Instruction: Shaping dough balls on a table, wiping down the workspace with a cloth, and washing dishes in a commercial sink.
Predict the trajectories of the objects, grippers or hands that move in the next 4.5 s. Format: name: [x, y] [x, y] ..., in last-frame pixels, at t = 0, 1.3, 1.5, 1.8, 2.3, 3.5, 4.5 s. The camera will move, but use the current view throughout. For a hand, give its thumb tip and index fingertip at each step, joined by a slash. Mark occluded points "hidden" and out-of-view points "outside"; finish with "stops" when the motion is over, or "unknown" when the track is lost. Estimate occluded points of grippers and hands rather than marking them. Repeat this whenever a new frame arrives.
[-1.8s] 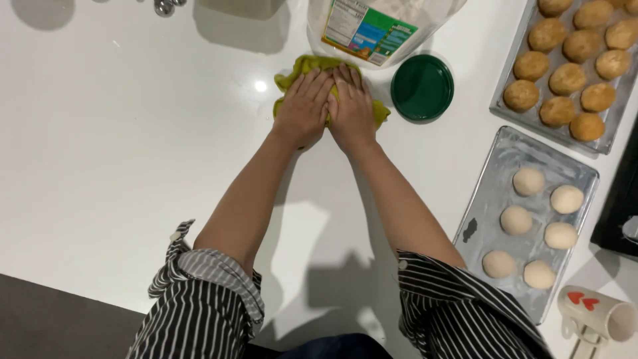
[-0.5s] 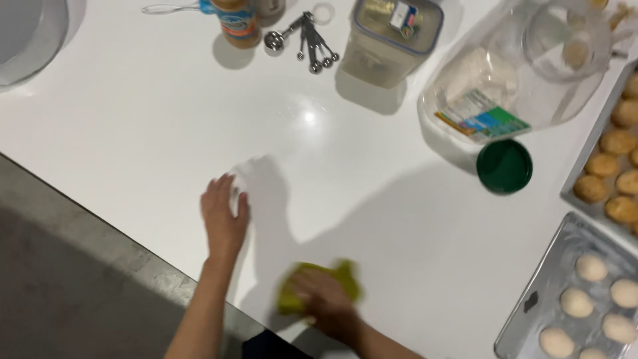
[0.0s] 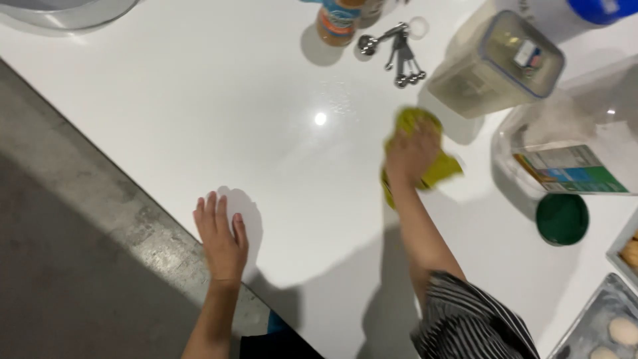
yellow-green cleaning cloth: [419, 156] [276, 8] [213, 28] [190, 176] [519, 313] outside outside
left hand: [237, 214]/[222, 196] [168, 167]/[149, 148] [161, 176]/[148, 151] [159, 190]/[138, 171] [280, 249]/[266, 230] outside outside/[416, 355]
right hand: [403, 134]/[422, 122] outside [184, 45]/[184, 20] [159, 187]/[156, 159] [500, 296]/[521, 285] outside outside

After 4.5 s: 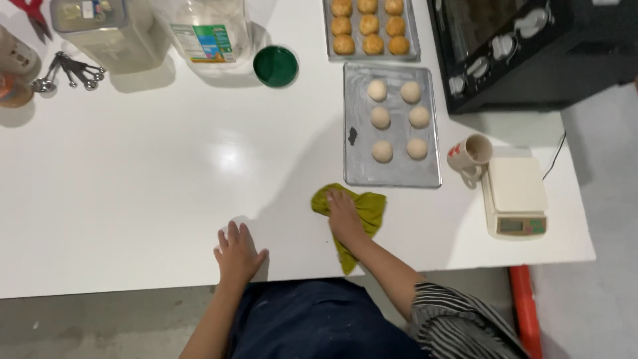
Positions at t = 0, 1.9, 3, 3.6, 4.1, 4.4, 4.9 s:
yellow-green cleaning cloth: [351, 217] [291, 220] [69, 250] outside outside outside outside
right hand: [337, 212]/[330, 193] [279, 231]/[273, 211] [40, 249]/[39, 226] outside outside outside outside

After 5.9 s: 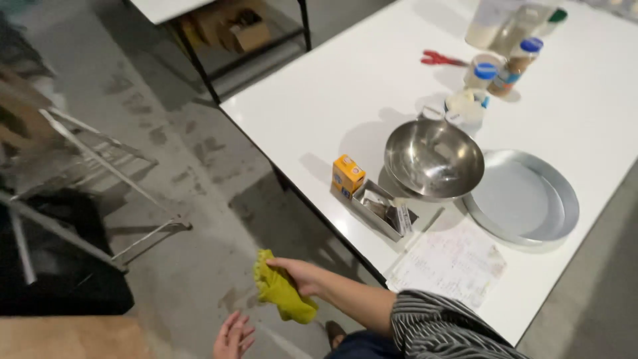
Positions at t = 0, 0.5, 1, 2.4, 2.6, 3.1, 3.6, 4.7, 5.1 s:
yellow-green cleaning cloth: [282, 291] [209, 212] [213, 118] [124, 69] [98, 78] [47, 42] [55, 2] outside outside
left hand: [237, 331]/[234, 327] [204, 225]/[211, 222] [207, 136]/[215, 144] [111, 58]/[113, 67] [83, 74]/[90, 82] [44, 32]/[51, 39] outside outside outside
right hand: [269, 271]/[258, 284] [199, 191]/[190, 205] [214, 102]/[203, 110] [129, 42]/[127, 48] [105, 43]/[104, 49] [81, 25]/[81, 31] outside/[63, 6] outside outside

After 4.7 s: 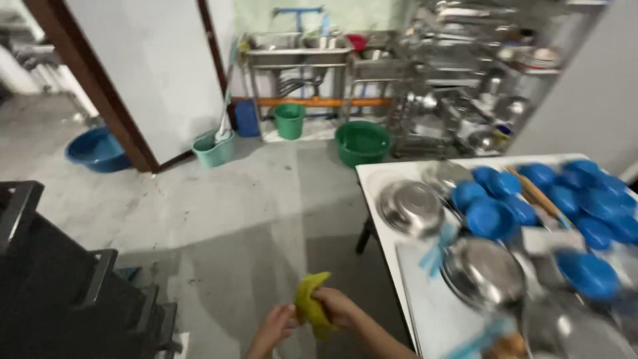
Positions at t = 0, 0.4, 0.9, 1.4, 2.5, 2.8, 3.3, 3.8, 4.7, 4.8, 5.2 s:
yellow-green cleaning cloth: [312, 303] [271, 215] [286, 131] [279, 76] outside outside [269, 39] [267, 46] [260, 33] stops
left hand: [289, 306]/[293, 319] [275, 216]/[273, 219] [278, 144]/[276, 149] [266, 95]/[267, 94] [259, 1]/outside [260, 4]/[258, 0] [276, 65]/[275, 60] [273, 69]/[271, 69] [255, 52]/[252, 55] [259, 54]/[255, 53] [274, 59]/[273, 54]
right hand: [312, 298]/[302, 304] [279, 220]/[276, 225] [315, 148]/[313, 153] [296, 89]/[293, 91] [284, 33]/[281, 33] [295, 40]/[294, 41] [288, 57]/[287, 56] [286, 66]/[287, 67] [287, 38]/[287, 44] [279, 42]/[279, 47] [303, 32]/[302, 31]

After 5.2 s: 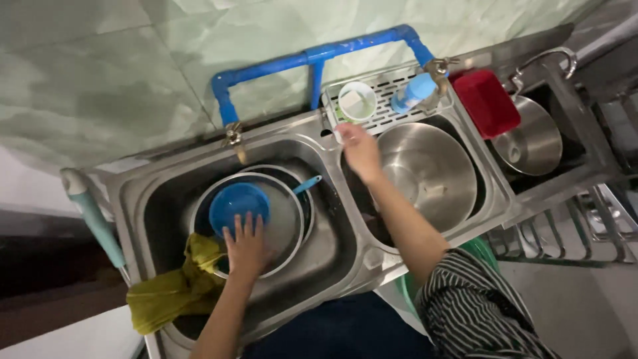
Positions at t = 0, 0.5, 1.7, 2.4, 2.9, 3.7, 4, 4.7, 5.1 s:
small blue plastic bowl: [239, 209] [259, 203] [301, 207] [234, 221] [184, 238] [190, 250] [186, 253] [170, 253] [149, 244]
wide steel mixing bowl: [249, 225] [249, 217] [288, 200] [236, 216] [169, 221] [183, 228] [179, 226] [164, 232] [122, 235]
steel mixing bowl: [287, 199] [287, 199] [287, 199] [287, 199] [287, 199] [287, 199] [287, 199] [287, 199] [272, 205]
blue-handled spatula: [307, 184] [307, 184] [307, 184] [307, 184] [307, 184] hidden hidden [302, 203] [330, 207]
left hand: [264, 240]/[251, 213] [278, 237]/[266, 221] [309, 205]/[311, 204] [206, 237]/[199, 228] [154, 263]/[145, 265] [155, 268]/[149, 273] [150, 265]/[139, 270] [139, 271]/[123, 277] [111, 274]/[101, 286]
right hand: [342, 139]/[337, 133] [333, 214]/[327, 205] [275, 231]/[286, 229] [310, 198]/[308, 183] [282, 220]/[284, 218] [289, 188]/[290, 183] [277, 183]/[284, 185] [294, 206]/[307, 193] [319, 199]/[327, 194]

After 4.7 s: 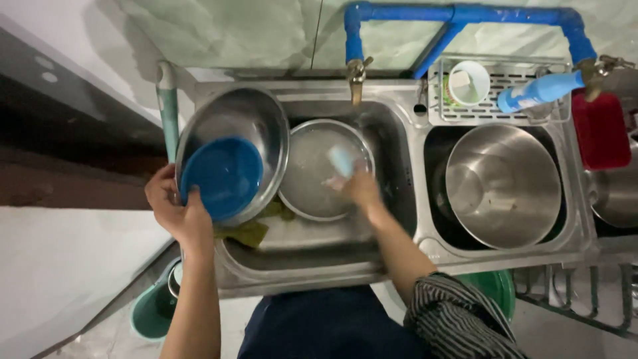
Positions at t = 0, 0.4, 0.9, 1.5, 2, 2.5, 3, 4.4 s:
small blue plastic bowl: [221, 179] [187, 176] [190, 185] [204, 181] [258, 183] [271, 181] [296, 184] [289, 265]
wide steel mixing bowl: [233, 155] [190, 148] [192, 159] [204, 156] [264, 170] [281, 174] [300, 178] [272, 257]
steel mixing bowl: [325, 170] [318, 167] [360, 167] [336, 172] [323, 171] [335, 161] [335, 161] hidden
blue-handled spatula: [350, 175] [370, 192] [392, 189] [392, 179] [348, 179] [343, 204] [343, 204] hidden
left hand: [193, 186]/[180, 187] [171, 180]/[162, 188] [184, 180]/[171, 188] [193, 180]/[183, 183] [240, 178]/[230, 180] [250, 182]/[240, 184] [250, 192]/[232, 184] outside
right hand: [339, 175]/[354, 166] [365, 177]/[373, 174] [396, 164]/[403, 158] [381, 162]/[385, 164] [357, 182]/[356, 167] [348, 68]/[357, 61] [348, 75]/[342, 57] [158, 337]/[149, 323]

